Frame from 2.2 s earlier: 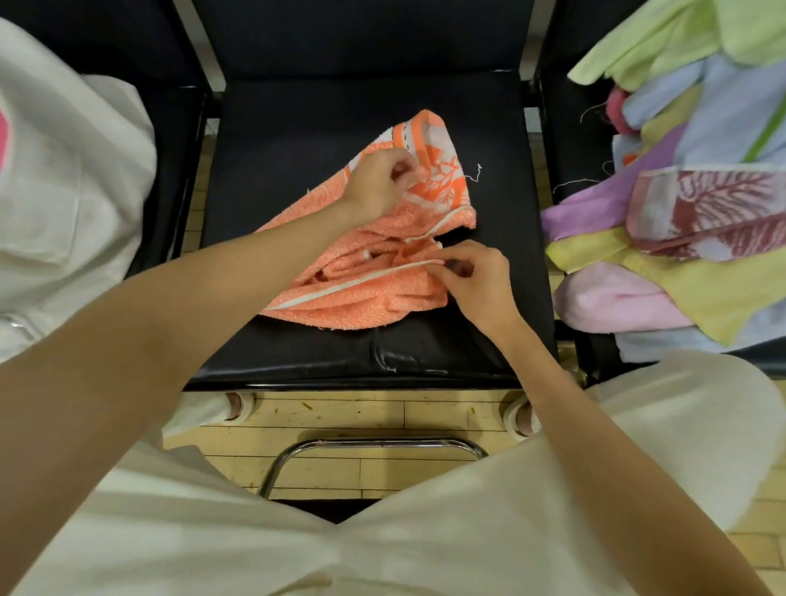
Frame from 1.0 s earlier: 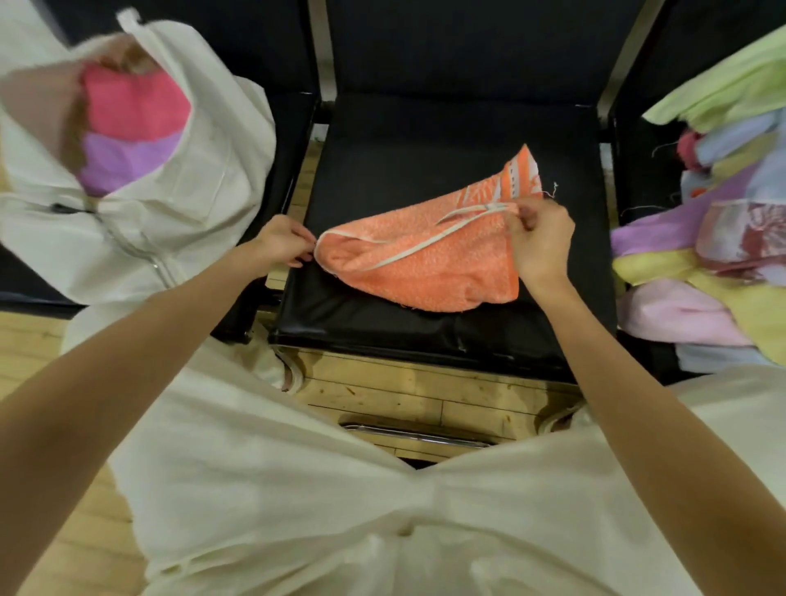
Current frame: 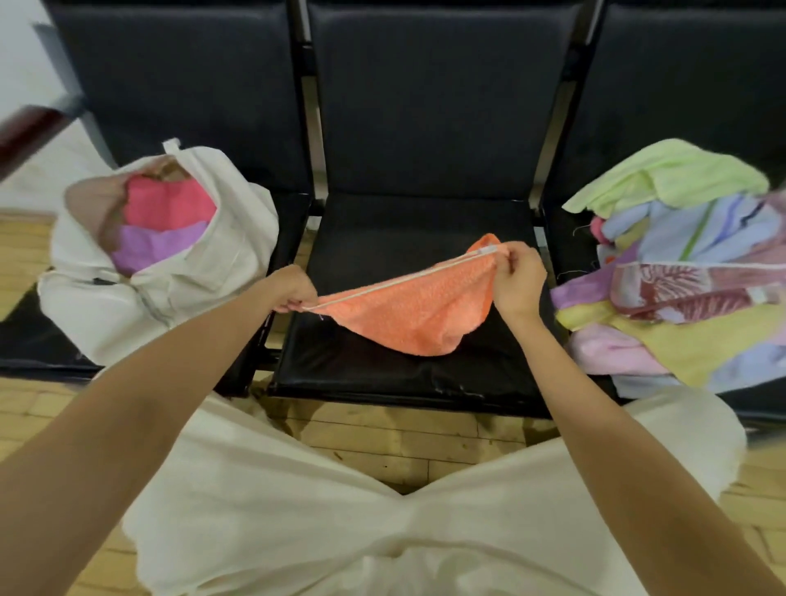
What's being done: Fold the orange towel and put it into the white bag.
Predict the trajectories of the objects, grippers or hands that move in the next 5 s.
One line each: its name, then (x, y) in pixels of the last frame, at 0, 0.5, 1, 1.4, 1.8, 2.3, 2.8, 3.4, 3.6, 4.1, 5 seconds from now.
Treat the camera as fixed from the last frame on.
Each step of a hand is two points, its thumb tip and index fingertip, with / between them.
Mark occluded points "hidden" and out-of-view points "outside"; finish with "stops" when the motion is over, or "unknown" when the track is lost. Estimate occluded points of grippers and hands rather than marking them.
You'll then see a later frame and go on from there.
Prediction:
orange towel: (418, 301) (411, 238) (397, 233) (408, 190) (432, 144) (400, 276) (404, 284) (403, 277) (405, 272) (398, 275) (378, 287)
left hand: (310, 304)/(306, 305) (270, 131)/(274, 130) (234, 99)/(233, 106) (275, 49)/(275, 49) (301, 97)/(304, 98) (296, 318)/(302, 320) (352, 345)/(355, 324) (468, 336)/(476, 320) (474, 312)/(466, 308) (443, 322)/(437, 322) (358, 324)/(349, 326)
right hand: (504, 255)/(496, 252) (557, 200)/(547, 199) (545, 185)/(536, 185) (552, 121)/(536, 122) (567, 123)/(556, 126) (481, 321)/(474, 322) (499, 334)/(477, 348) (524, 327)/(513, 331) (511, 288)/(508, 291) (500, 265)/(500, 286) (408, 213)/(410, 214)

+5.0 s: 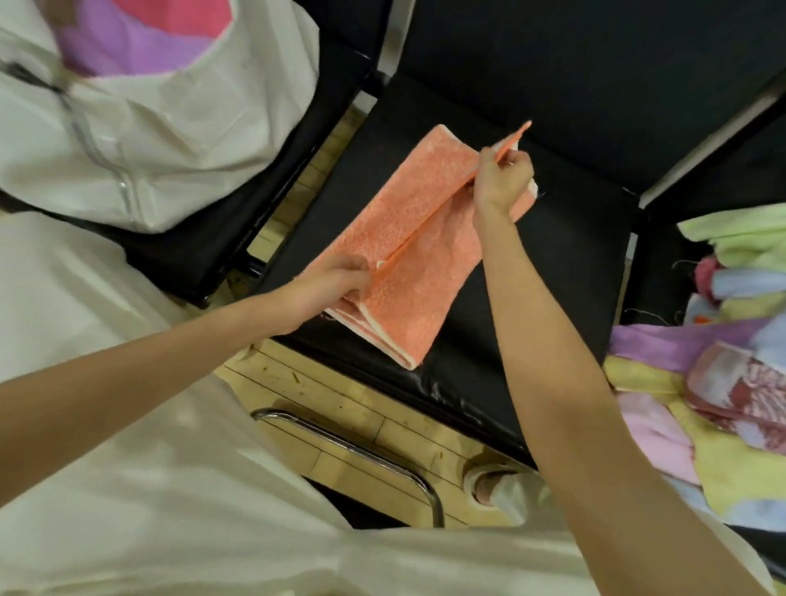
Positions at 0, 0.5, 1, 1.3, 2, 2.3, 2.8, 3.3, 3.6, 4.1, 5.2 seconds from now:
orange towel: (415, 246) (400, 238) (416, 243) (420, 242) (435, 277) (432, 264) (433, 264) (434, 289) (435, 282) (429, 280) outside
left hand: (371, 292)/(358, 293) (312, 272)/(299, 270) (330, 305)/(341, 308) (355, 328)/(348, 301) (393, 260)/(385, 259) (390, 250)/(383, 242) (380, 306)/(391, 285) (388, 287)/(372, 281) (397, 228)/(397, 212) (396, 252)/(371, 228) outside
right hand: (495, 155)/(497, 158) (423, 162)/(422, 163) (395, 370)/(385, 336) (406, 340)/(402, 345) (488, 299)/(480, 312) (477, 292)/(476, 303) (439, 332)/(445, 287) (470, 325)/(455, 322) (498, 270)/(506, 265) (459, 281)/(489, 286) outside

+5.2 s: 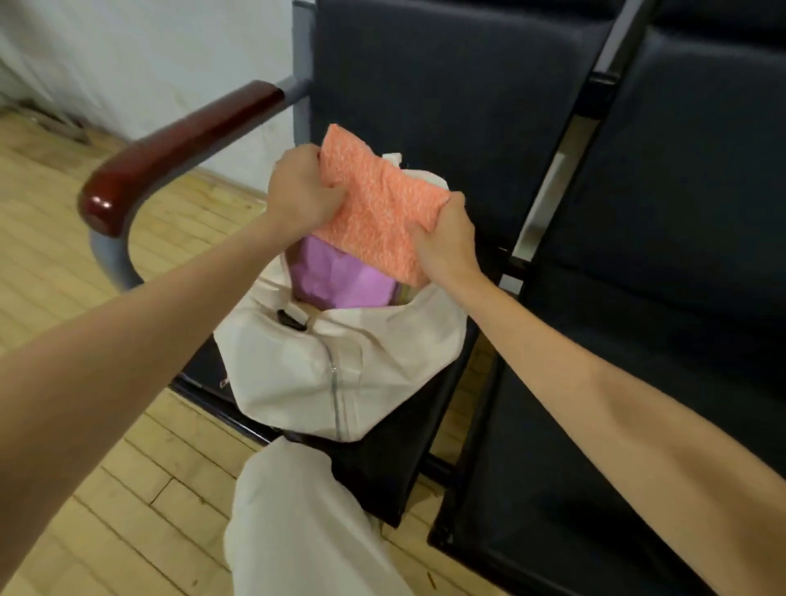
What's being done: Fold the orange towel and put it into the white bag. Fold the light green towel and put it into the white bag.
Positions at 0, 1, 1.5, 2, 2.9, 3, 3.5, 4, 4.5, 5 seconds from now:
orange towel: (375, 206) (332, 262) (324, 266) (318, 284) (294, 281) (297, 281) (303, 279) stops
left hand: (343, 178)/(320, 171) (309, 298)/(310, 310) (282, 286)/(251, 291) (300, 312)/(262, 292) (309, 310)/(258, 244) (313, 310)/(266, 244) (404, 310)/(394, 263) outside outside outside
right hand: (414, 218)/(433, 198) (347, 271)/(357, 238) (333, 277)/(328, 264) (333, 307)/(306, 294) (318, 273)/(324, 262) (307, 281)/(329, 293) (515, 278)/(512, 258) outside outside outside

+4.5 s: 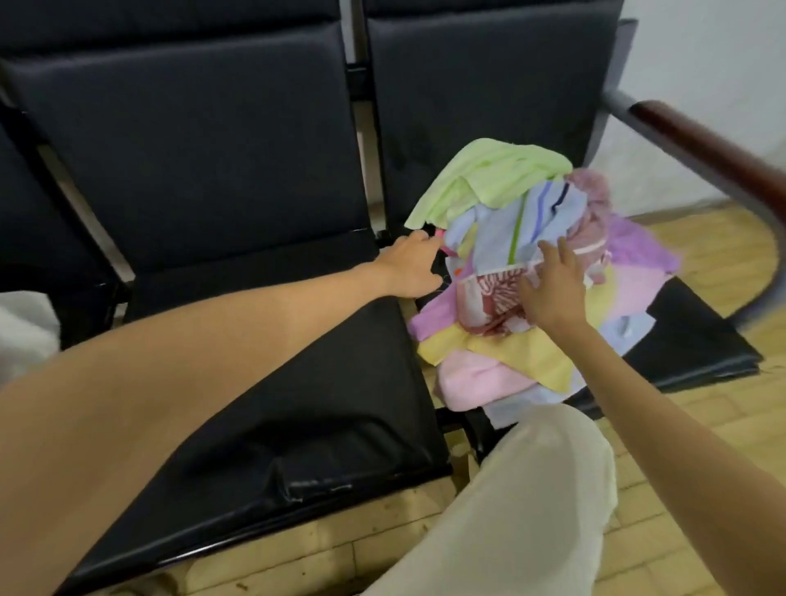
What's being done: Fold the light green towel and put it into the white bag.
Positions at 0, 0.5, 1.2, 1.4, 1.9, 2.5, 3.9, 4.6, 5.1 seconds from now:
light green towel: (489, 176) (510, 170) (478, 162) (417, 172) (270, 363) (287, 397) (163, 374) (151, 369) (141, 380)
left hand: (436, 278)/(438, 246) (505, 189)/(492, 155) (459, 120)/(476, 125) (379, 111)/(406, 108) (106, 342)/(131, 336) (203, 405)/(211, 378) outside/(11, 292) outside outside
right hand: (527, 283)/(543, 248) (525, 232)/(529, 232) (514, 241)/(530, 227) (463, 233)/(494, 181) (285, 391)/(279, 392) (320, 382)/(307, 358) (306, 329)/(309, 332) (288, 353)/(286, 342) (244, 412)/(233, 412)

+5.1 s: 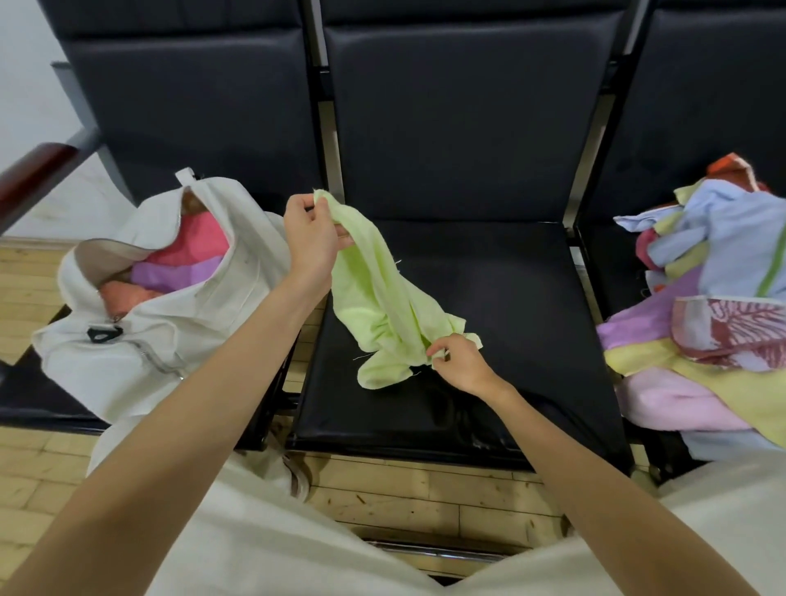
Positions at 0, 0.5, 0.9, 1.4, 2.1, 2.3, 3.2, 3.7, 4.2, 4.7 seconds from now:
light green towel: (387, 307) (379, 318) (419, 347) (432, 349) (422, 221) (437, 221) (459, 156) (451, 234) (436, 318) (430, 318)
left hand: (317, 198)/(323, 201) (272, 248)/(276, 252) (314, 372)/(307, 376) (308, 298)/(307, 303) (226, 71)/(242, 73) (228, 91)/(244, 95) (303, 39)/(314, 50) (327, 227)/(339, 228) (312, 385)/(324, 387) (485, 418)/(487, 386)
right hand: (439, 359)/(428, 356) (447, 342)/(447, 345) (515, 348)/(516, 345) (540, 340)/(538, 339) (609, 154)/(612, 147) (629, 134)/(614, 123) (650, 79)/(631, 71) (592, 237)/(579, 232) (541, 399)/(528, 394) (562, 391)/(537, 394)

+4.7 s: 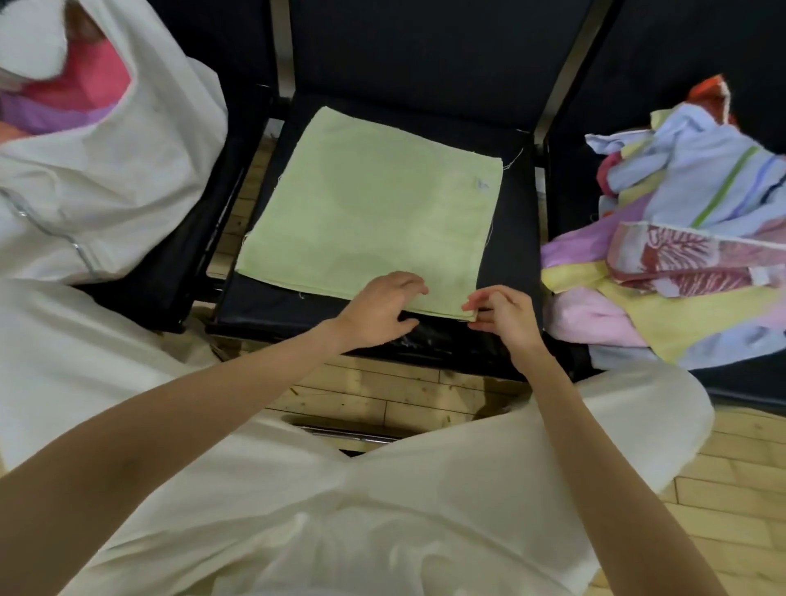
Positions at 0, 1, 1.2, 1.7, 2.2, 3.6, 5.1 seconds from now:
light green towel: (375, 211) (374, 205) (379, 210) (353, 217) (334, 226) (354, 220) (365, 238)
left hand: (417, 319)/(424, 289) (433, 276)/(424, 272) (430, 280)/(434, 283) (347, 269)/(357, 266) (276, 272)/(271, 276) (295, 296)/(310, 287) (318, 293)/(324, 278)
right hand: (494, 299)/(470, 300) (483, 180)/(492, 184) (498, 177)/(501, 175) (415, 122)/(419, 124) (328, 135)/(329, 146) (392, 301)/(389, 288) (391, 288)/(388, 265)

